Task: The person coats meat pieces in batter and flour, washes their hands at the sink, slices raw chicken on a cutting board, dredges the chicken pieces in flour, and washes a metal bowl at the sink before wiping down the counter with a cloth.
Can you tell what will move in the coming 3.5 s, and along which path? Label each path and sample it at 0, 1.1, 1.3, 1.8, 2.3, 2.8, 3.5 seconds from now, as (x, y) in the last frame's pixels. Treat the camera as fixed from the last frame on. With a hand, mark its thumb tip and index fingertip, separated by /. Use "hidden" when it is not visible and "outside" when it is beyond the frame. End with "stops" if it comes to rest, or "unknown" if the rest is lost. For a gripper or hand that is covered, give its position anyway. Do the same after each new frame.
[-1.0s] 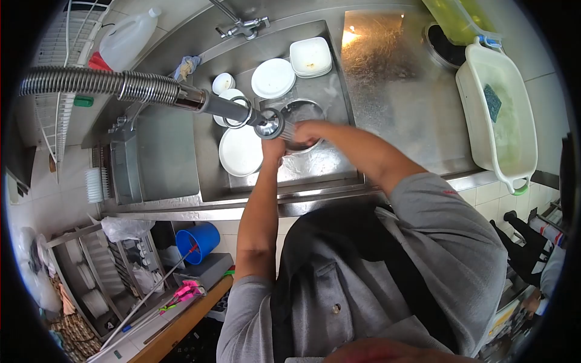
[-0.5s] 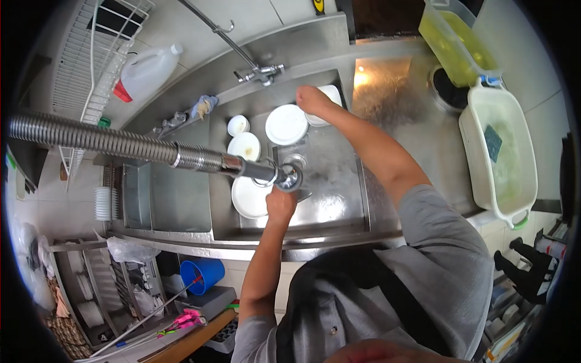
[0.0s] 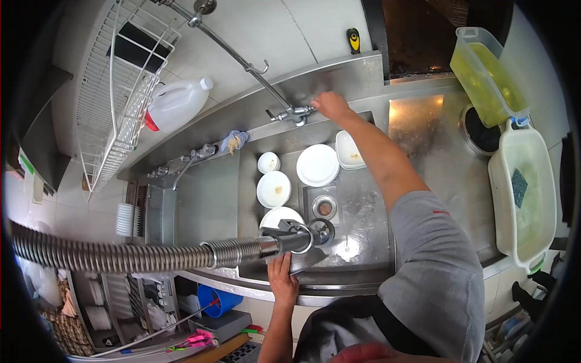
stainless steel mixing bowl: (298, 255) (409, 349) (478, 336) hidden hidden hidden hidden
left hand: (290, 274)/(288, 253) (398, 355)/(413, 352) (478, 338)/(489, 327) unknown
right hand: (313, 105)/(319, 104) outside outside unknown

